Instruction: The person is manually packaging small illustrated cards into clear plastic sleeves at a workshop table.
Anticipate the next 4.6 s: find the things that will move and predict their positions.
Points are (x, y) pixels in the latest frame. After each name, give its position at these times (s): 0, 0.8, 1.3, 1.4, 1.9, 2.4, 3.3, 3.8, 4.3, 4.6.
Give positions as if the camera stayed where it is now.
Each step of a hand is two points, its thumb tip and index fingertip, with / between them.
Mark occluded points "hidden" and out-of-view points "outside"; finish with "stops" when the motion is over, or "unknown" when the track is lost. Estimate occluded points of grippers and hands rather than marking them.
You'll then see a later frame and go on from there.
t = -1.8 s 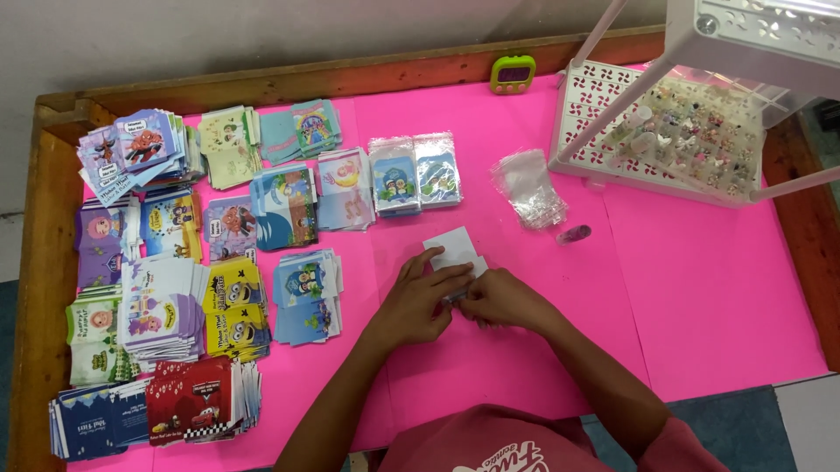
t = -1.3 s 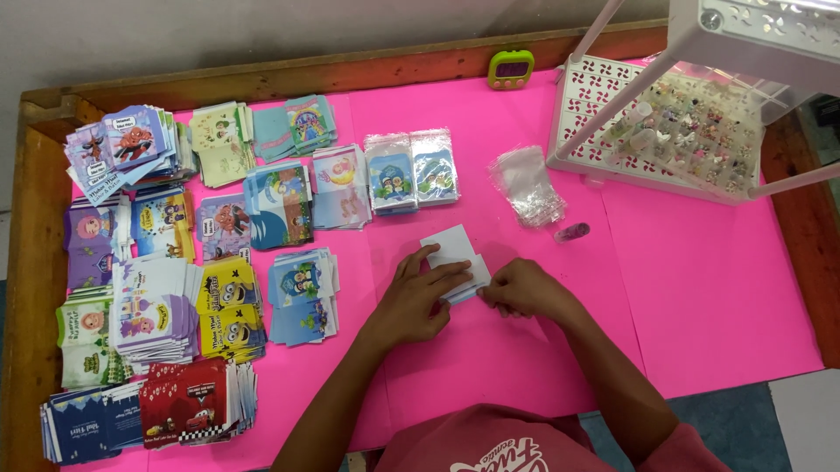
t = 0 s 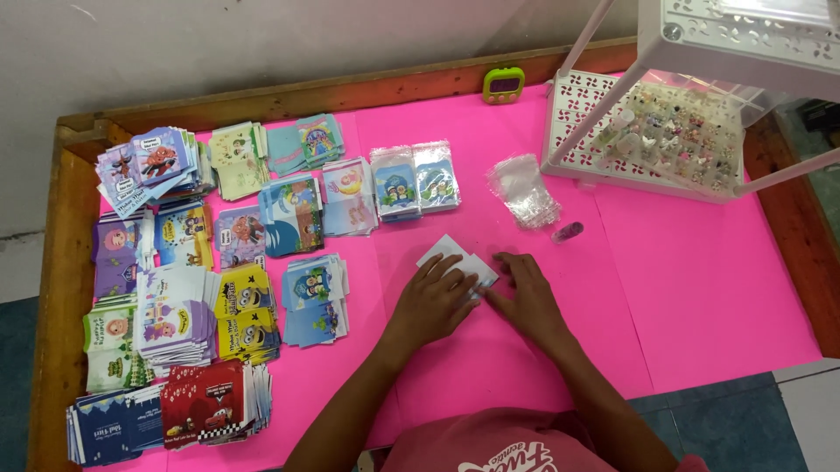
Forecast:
blue illustrated paper card with white back: (457, 269) (468, 286) (468, 286) (469, 286) (471, 290) (470, 291) (450, 292) (447, 301) stops
left hand: (475, 300)/(476, 279) (467, 280)/(470, 265) (469, 277)/(473, 264) (468, 278)/(473, 265) (468, 281)/(467, 264) (468, 281)/(468, 264) (443, 260)/(443, 258) stops
right hand: (484, 291)/(495, 257) (483, 274)/(482, 261) (482, 276)/(493, 271) (482, 274)/(491, 269) (485, 270)/(485, 263) (485, 268)/(487, 263) (458, 247)/(455, 249) (455, 258)/(454, 262) stops

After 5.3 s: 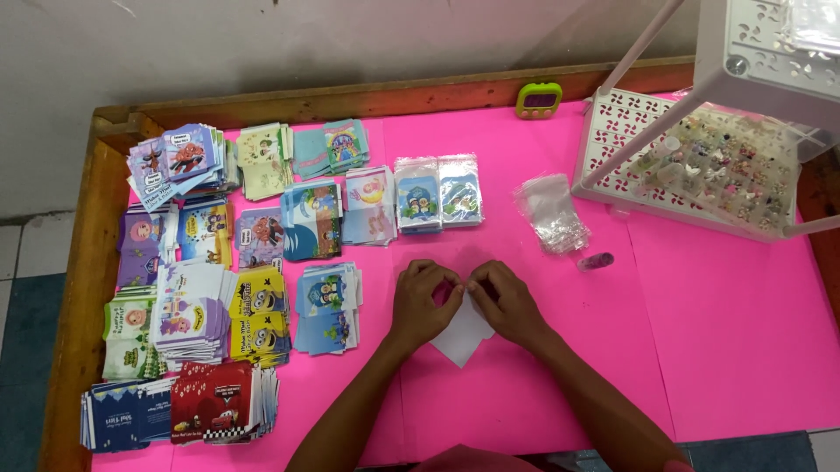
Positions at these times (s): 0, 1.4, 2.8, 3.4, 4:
blue illustrated paper card with white back: (462, 329) (473, 316) (473, 321) (470, 326) (465, 287)
left hand: (457, 287)/(458, 285) (456, 301)/(455, 298) (465, 294)/(465, 290) (461, 291)/(465, 289) (436, 265)/(439, 259)
right hand: (472, 281)/(474, 287) (488, 270)/(485, 278) (486, 271)/(481, 277) (480, 278)/(475, 280) (492, 292)/(474, 289)

